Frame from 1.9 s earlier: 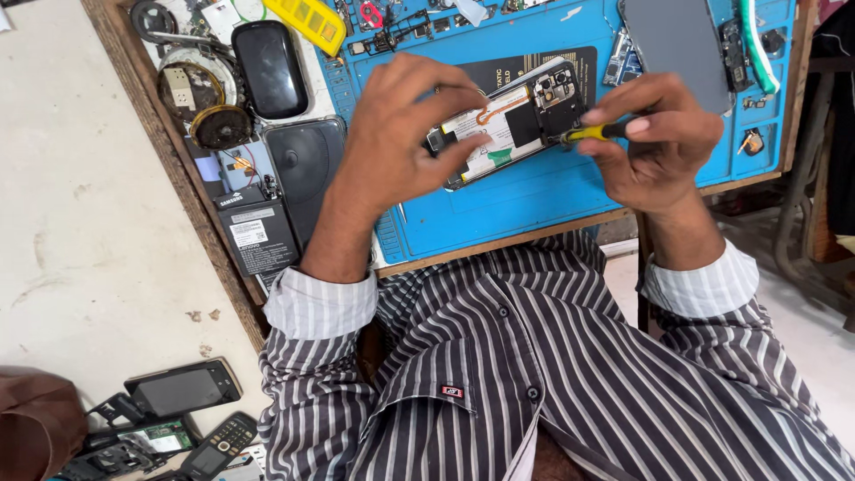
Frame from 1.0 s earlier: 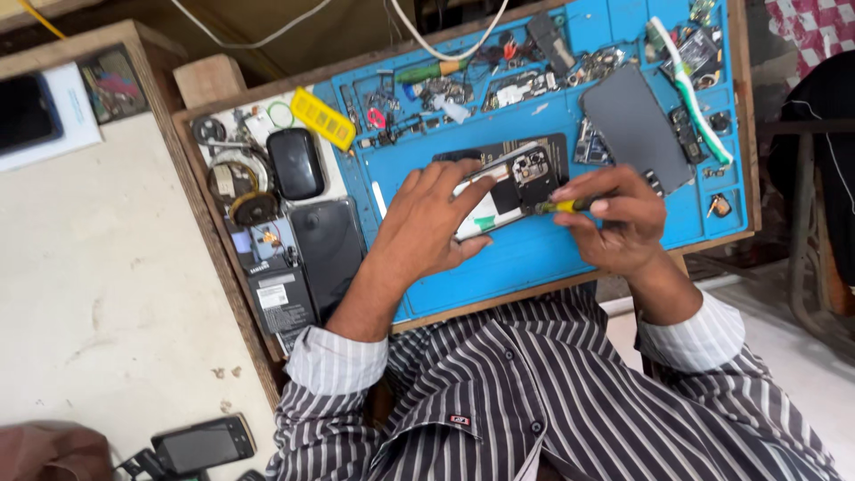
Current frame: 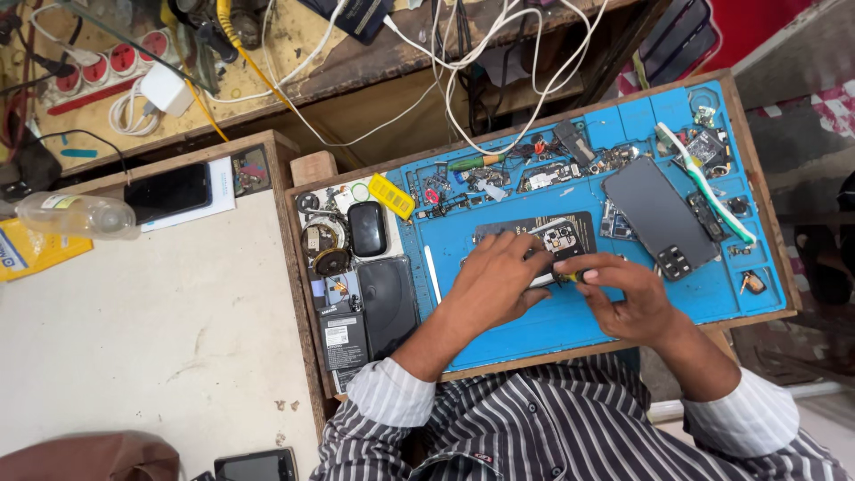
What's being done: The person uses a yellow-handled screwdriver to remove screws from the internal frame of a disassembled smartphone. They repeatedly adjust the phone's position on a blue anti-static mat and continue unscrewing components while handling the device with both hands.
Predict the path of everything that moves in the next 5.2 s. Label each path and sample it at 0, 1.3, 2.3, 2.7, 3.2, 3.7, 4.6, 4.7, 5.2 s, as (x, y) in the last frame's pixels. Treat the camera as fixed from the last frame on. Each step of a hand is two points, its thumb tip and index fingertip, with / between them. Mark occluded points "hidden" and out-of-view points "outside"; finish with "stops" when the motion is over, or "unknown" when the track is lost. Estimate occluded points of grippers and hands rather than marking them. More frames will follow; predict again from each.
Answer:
yellow and black screwdriver: (574, 275) (585, 269) (611, 272) (625, 270) (623, 272) (620, 275) (601, 288) (609, 289) (613, 318)
opened smartphone with exposed battery: (532, 258) (530, 257) (534, 259) (530, 265) (532, 270) (532, 270) (532, 278) (533, 279) (539, 304)
left hand: (544, 301)/(548, 260) (552, 296)/(549, 264) (547, 280)/(549, 265) (566, 294)/(566, 277) (497, 258)/(481, 252) (460, 265)/(450, 255) (553, 322)/(553, 264) (549, 320)/(549, 264) (553, 336)/(555, 282)
right hand: (576, 284)/(589, 271) (577, 275)/(606, 257) (601, 279)/(640, 260) (617, 282)/(659, 264) (614, 282)/(656, 266) (611, 283)/(651, 268) (590, 319)/(624, 289) (600, 302)/(631, 283) (600, 323)/(632, 317)

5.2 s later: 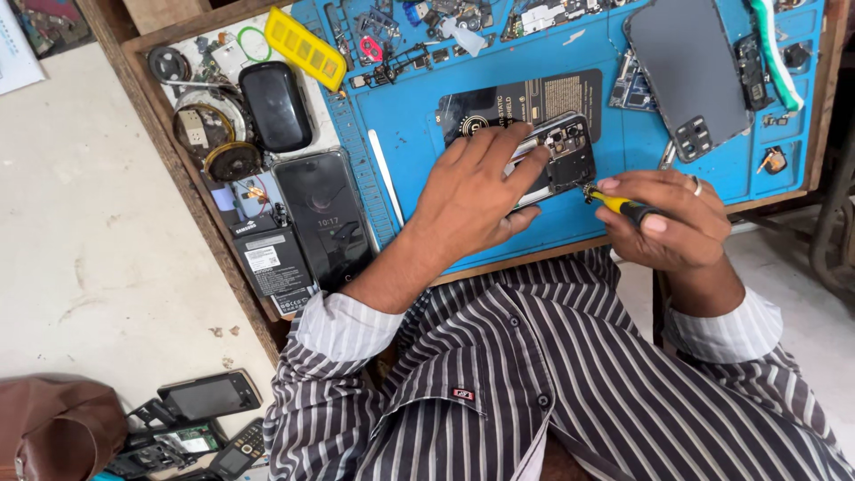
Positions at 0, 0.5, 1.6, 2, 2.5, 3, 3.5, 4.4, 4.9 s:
yellow and black screwdriver: (617, 204) (617, 162) (632, 171) (619, 156) (623, 162) (621, 169) (662, 156) (642, 177) (642, 161)
opened smartphone with exposed battery: (516, 174) (520, 149) (523, 150) (520, 146) (522, 146) (518, 145) stops
left hand: (530, 214)/(542, 149) (535, 195)/(541, 124) (540, 200)/(541, 118) (539, 198)/(540, 115) (537, 198)/(541, 116) (550, 191)/(550, 157) (460, 115)/(431, 116) (426, 143)/(401, 112) (515, 205)/(530, 138)
right hand: (594, 205)/(649, 210) (596, 177)/(649, 146) (639, 179)/(673, 164) (608, 189)/(662, 158) (632, 165)/(665, 153) (618, 175)/(682, 167) (652, 164)/(720, 156) (628, 184)/(683, 183) (621, 181)/(703, 164)

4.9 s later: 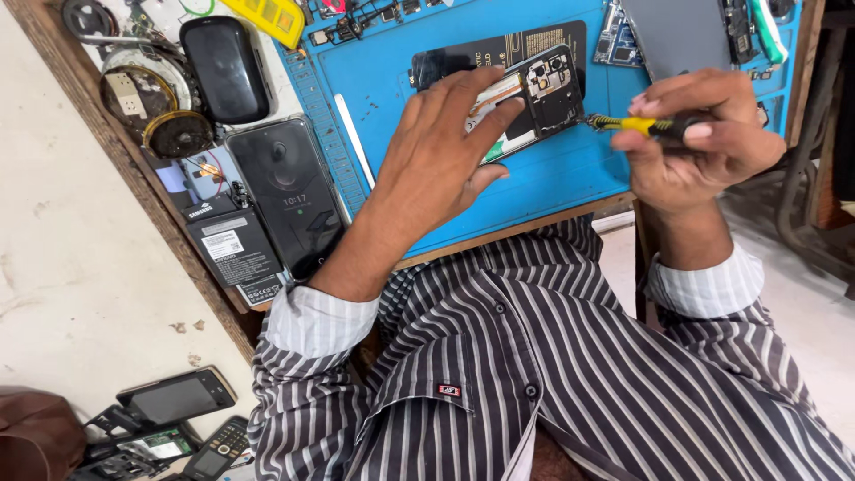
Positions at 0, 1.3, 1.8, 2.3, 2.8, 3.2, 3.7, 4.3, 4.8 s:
yellow and black screwdriver: (639, 124) (642, 119) (639, 119) (667, 111) (647, 116) (631, 129) (679, 40) (662, 41) (646, 46)
left hand: (500, 177)/(516, 102) (504, 181)/(512, 105) (505, 182)/(511, 106) (505, 181)/(511, 106) (507, 179)/(510, 107) (530, 169)/(526, 121) (434, 110)/(442, 92) (369, 103)/(379, 81) (447, 131)/(432, 72)
right hand: (615, 148)/(705, 127) (623, 140)/(706, 112) (638, 125)/(696, 95) (651, 114)/(732, 101) (635, 117)/(704, 114) (620, 131)/(707, 121) (663, 51)/(749, 26) (642, 53)/(723, 28) (625, 91)/(720, 42)

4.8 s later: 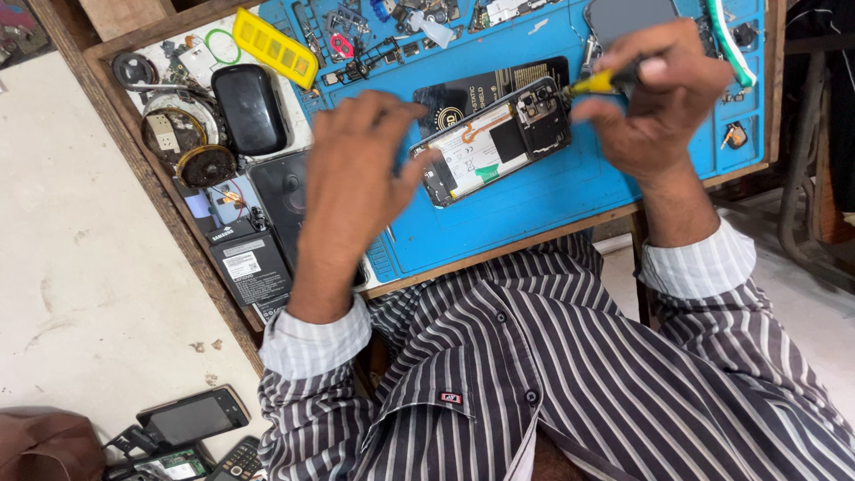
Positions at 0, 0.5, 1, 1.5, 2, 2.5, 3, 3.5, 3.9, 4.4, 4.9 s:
yellow and black screwdriver: (600, 84) (601, 86) (606, 86) (601, 81) (603, 74) (593, 76) (570, 123) (559, 126) (576, 118) (594, 108) (611, 99)
opened smartphone with exposed battery: (490, 143) (497, 142) (495, 140) (491, 155) (493, 149) (491, 144) (497, 144) (490, 142) (486, 134) (488, 138) (546, 114)
left hand: (437, 163)/(421, 114) (485, 202)/(485, 121) (481, 200)/(491, 93) (469, 212)/(495, 112) (467, 206)/(488, 116) (468, 205)/(487, 114) (496, 170)/(494, 125) (491, 154)/(479, 135) (395, 112)/(379, 100) (386, 122)/(374, 107) (414, 134)/(400, 88)
right hand: (587, 122)/(659, 79) (608, 92)/(647, 76) (600, 85)/(658, 67) (585, 122)/(656, 73) (592, 105)/(649, 65) (594, 85)/(639, 58) (573, 132)/(635, 107) (565, 135)/(624, 110) (554, 111)/(561, 37) (533, 168)/(509, 81) (562, 176)/(591, 74)

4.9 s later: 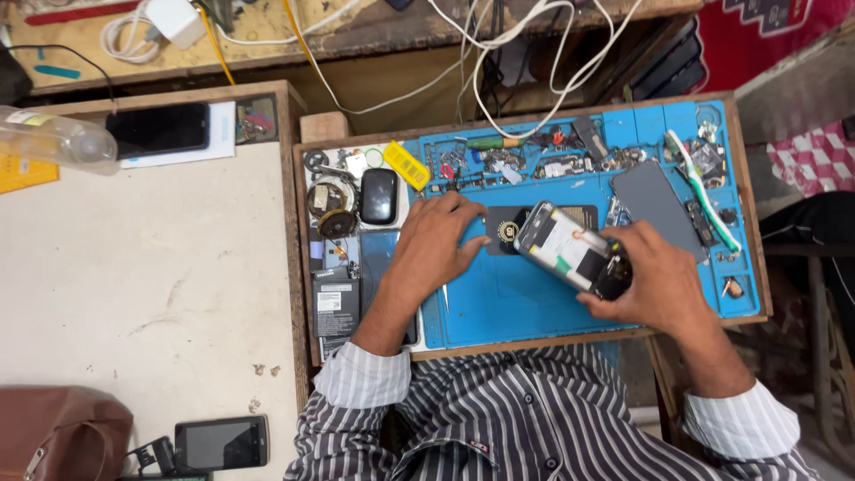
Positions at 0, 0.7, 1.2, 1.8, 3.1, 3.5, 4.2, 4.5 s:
yellow and black screwdriver: (616, 249) (631, 268) (597, 263) (642, 245) (605, 243) (592, 231) (581, 245) (580, 242)
opened smartphone with exposed battery: (572, 251) (581, 247) (562, 247) (539, 283) (530, 283) (525, 273) (518, 295) (515, 293)
left hand: (484, 242)/(482, 214) (551, 264)/(528, 243) (543, 250)/(514, 210) (532, 255)/(562, 218) (547, 316)/(549, 268) (540, 311)/(542, 259) (547, 302)/(545, 258) (544, 300)/(539, 258)
right hand: (583, 298)/(602, 231) (584, 295)/(607, 238) (548, 302)/(594, 247) (631, 244)/(639, 231) (600, 257)/(638, 238) (585, 243)/(616, 226) (582, 248)/(610, 228) (582, 241)/(608, 220)

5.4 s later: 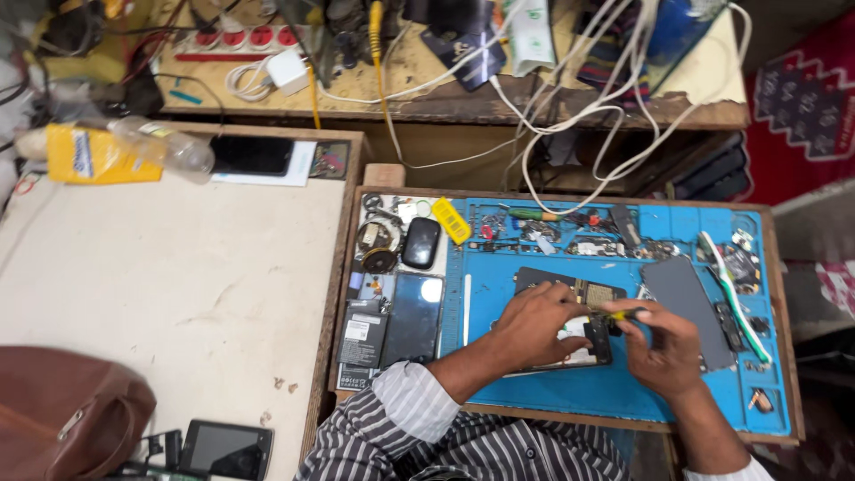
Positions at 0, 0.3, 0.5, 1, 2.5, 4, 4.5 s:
yellow and black screwdriver: (619, 315) (621, 315) (627, 316) (618, 296) (663, 308) (661, 316) (670, 317)
opened smartphone with exposed battery: (552, 342) (561, 345) (564, 346) (565, 336) (580, 346) (575, 339) (570, 338)
left hand: (585, 350)/(587, 313) (590, 347)/(593, 312) (594, 346)/(597, 312) (603, 331)/(602, 303) (608, 322)/(610, 308) (602, 369)/(604, 315) (595, 374)/(577, 341)
right hand: (621, 324)/(645, 313) (624, 321)/(648, 310) (614, 325)/(649, 311) (609, 322)/(636, 304) (649, 314)/(691, 303) (648, 327)/(690, 319) (658, 323)/(707, 317)

